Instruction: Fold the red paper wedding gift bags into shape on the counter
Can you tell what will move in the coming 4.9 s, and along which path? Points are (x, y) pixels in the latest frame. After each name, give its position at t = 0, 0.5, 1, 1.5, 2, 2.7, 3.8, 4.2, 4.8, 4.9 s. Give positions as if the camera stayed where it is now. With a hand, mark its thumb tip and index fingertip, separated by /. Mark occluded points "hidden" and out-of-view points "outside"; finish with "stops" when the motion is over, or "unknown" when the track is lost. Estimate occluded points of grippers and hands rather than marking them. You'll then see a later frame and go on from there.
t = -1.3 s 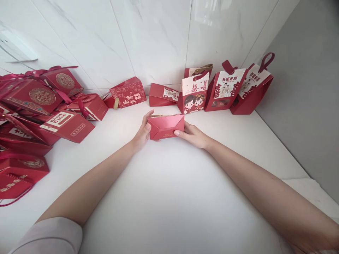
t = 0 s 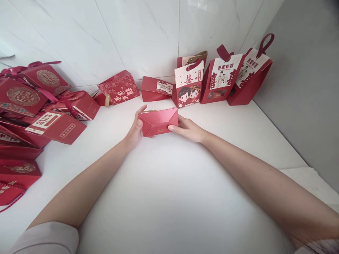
red bride-and-groom gift bag: (158, 122) (160, 121) (157, 112) stops
left hand: (138, 119)/(146, 106) (142, 125)/(145, 104) (161, 146)/(140, 105) (154, 128)/(139, 100) (148, 123)/(142, 100) (150, 124)/(142, 100) (150, 125)/(143, 100) (151, 126)/(143, 101) (151, 126)/(139, 100) (150, 126)/(134, 99)
right hand: (167, 127)/(163, 118) (166, 130)/(164, 116) (175, 120)/(166, 105) (168, 126)/(167, 109) (167, 125)/(167, 109) (167, 125)/(167, 109) (168, 125)/(167, 109) (168, 125)/(167, 109) (167, 125)/(168, 109) (167, 128)/(168, 109)

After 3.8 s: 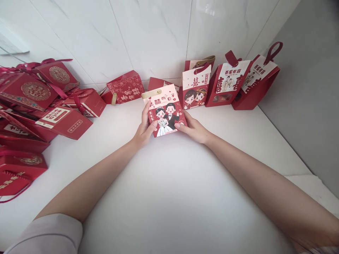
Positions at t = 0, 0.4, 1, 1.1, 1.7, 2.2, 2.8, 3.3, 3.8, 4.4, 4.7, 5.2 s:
red bride-and-groom gift bag: (164, 111) (163, 111) (163, 111) (162, 111) (171, 128) (169, 125) (162, 119) (166, 114) (166, 118) (166, 116) (165, 117) (159, 116)
left hand: (156, 125)/(151, 100) (157, 125)/(151, 101) (157, 125)/(147, 100) (156, 125)/(143, 99) (168, 142)/(168, 128) (168, 139)/(160, 113) (160, 129)/(143, 105) (169, 140)/(150, 104) (162, 133)/(159, 108) (165, 133)/(158, 107) (166, 132)/(160, 108) (152, 124)/(161, 121)
right hand: (174, 125)/(173, 109) (174, 125)/(173, 110) (173, 126)/(173, 110) (173, 128)/(174, 109) (174, 131)/(172, 115) (176, 129)/(172, 113) (175, 129)/(173, 110) (173, 130)/(176, 129) (171, 135)/(176, 132) (170, 136)/(177, 131) (171, 137)/(177, 131) (174, 127)/(173, 124)

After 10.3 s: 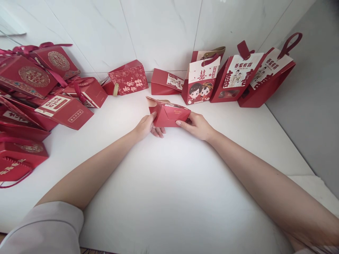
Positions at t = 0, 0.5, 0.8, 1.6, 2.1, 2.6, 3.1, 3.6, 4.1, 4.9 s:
red bride-and-groom gift bag: (170, 114) (170, 114) (170, 113) (168, 103) stops
left hand: (159, 107)/(165, 127) (159, 108)/(165, 127) (159, 108)/(166, 125) (166, 123)/(161, 105) (166, 124)/(163, 105) stops
right hand: (175, 121)/(176, 117) (175, 121)/(175, 117) (175, 122)/(176, 118) (175, 126)/(178, 103) (177, 119)/(179, 108) stops

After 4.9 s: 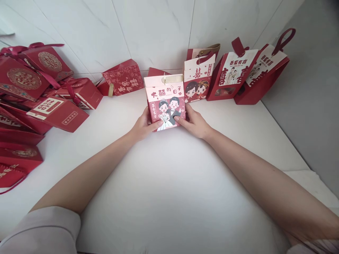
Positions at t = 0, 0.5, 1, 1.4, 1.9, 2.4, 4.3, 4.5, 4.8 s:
red bride-and-groom gift bag: (165, 102) (166, 102) (165, 102) (165, 102) (165, 102) (165, 102) (176, 122) (174, 124) (172, 123)
left hand: (163, 123)/(160, 105) (163, 123)/(160, 104) (163, 123)/(160, 105) (163, 123)/(159, 106) (163, 123)/(159, 105) (163, 123)/(159, 105) (167, 132)/(159, 108) stops
right hand: (173, 119)/(175, 108) (173, 118)/(175, 108) (174, 119)/(176, 108) (173, 119)/(176, 109) (173, 119)/(176, 108) (174, 118)/(176, 108) (172, 124)/(172, 103) (173, 130)/(178, 95) (175, 134)/(176, 98)

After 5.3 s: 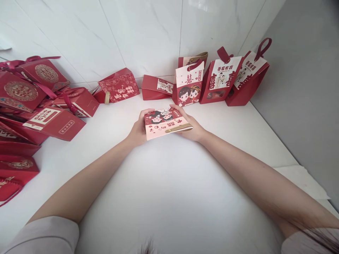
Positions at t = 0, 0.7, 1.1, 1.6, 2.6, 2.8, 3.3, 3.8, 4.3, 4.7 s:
red bride-and-groom gift bag: (167, 123) (166, 123) (166, 122) (167, 121) (167, 122) (168, 120) (167, 120) (171, 136) (173, 136) (171, 131)

